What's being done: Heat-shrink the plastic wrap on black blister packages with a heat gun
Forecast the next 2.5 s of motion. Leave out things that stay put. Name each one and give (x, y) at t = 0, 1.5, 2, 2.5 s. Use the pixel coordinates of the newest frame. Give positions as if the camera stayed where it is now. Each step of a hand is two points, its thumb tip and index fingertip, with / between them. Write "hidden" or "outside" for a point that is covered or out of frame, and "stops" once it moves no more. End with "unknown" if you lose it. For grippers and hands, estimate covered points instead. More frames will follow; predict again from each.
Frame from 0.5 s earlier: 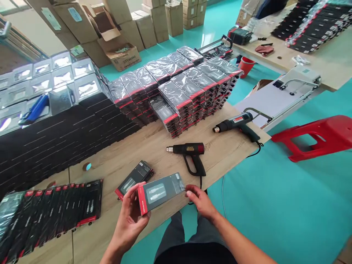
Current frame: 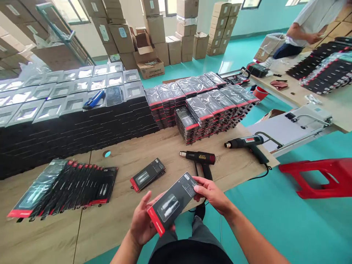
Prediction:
black and red heat gun: (201, 158) (252, 169) (221, 184) hidden
black and red blister package: (173, 202) (169, 207) (170, 212) (170, 210)
left hand: (155, 194)/(169, 194) (162, 203)/(176, 199) (164, 204)/(179, 205) (164, 204)/(178, 202)
right hand: (192, 184)/(190, 182) (245, 195)/(251, 191) (238, 205)/(245, 193) unknown

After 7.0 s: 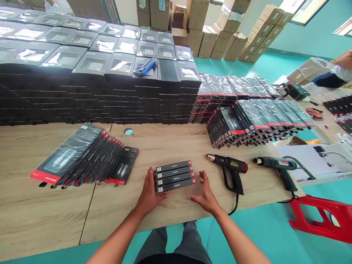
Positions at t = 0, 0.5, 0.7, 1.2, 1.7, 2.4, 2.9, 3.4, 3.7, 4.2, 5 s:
black and red heat gun: (231, 164) (231, 163) (231, 164) (230, 205) (232, 240) (220, 245) (202, 255) (196, 223) (196, 225) (195, 222) (204, 216)
black and red blister package: (176, 186) (177, 184) (177, 184) (177, 184) (182, 188) (182, 190) (182, 190) (178, 200) (179, 200) (177, 197) (179, 186)
left hand: (167, 192)/(150, 170) (161, 195)/(149, 179) (159, 195)/(150, 166) (161, 198)/(155, 187) (168, 196)/(164, 188) (166, 197)/(166, 190) (166, 197)/(166, 188) (161, 206)/(164, 198) (162, 207)/(165, 199) (160, 204)/(162, 196) (167, 195)/(163, 184)
right hand: (189, 189)/(197, 171) (228, 174)/(232, 171) (229, 172)/(232, 172) (218, 215)/(219, 221) (222, 259)/(222, 257) (207, 261)/(207, 256) outside (190, 238)/(192, 238) (187, 241)/(187, 241) (186, 236)/(187, 244) (193, 230)/(196, 236)

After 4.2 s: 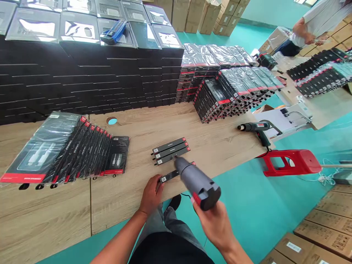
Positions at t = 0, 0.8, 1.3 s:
black and red heat gun: (198, 183) (205, 176) (200, 170)
black and red blister package: (177, 173) (177, 163) (176, 164)
left hand: (162, 183)/(162, 177) (167, 174)/(161, 166) (166, 174)/(161, 164)
right hand: (192, 198)/(194, 204) (197, 190)/(200, 196) (190, 185)/(194, 190)

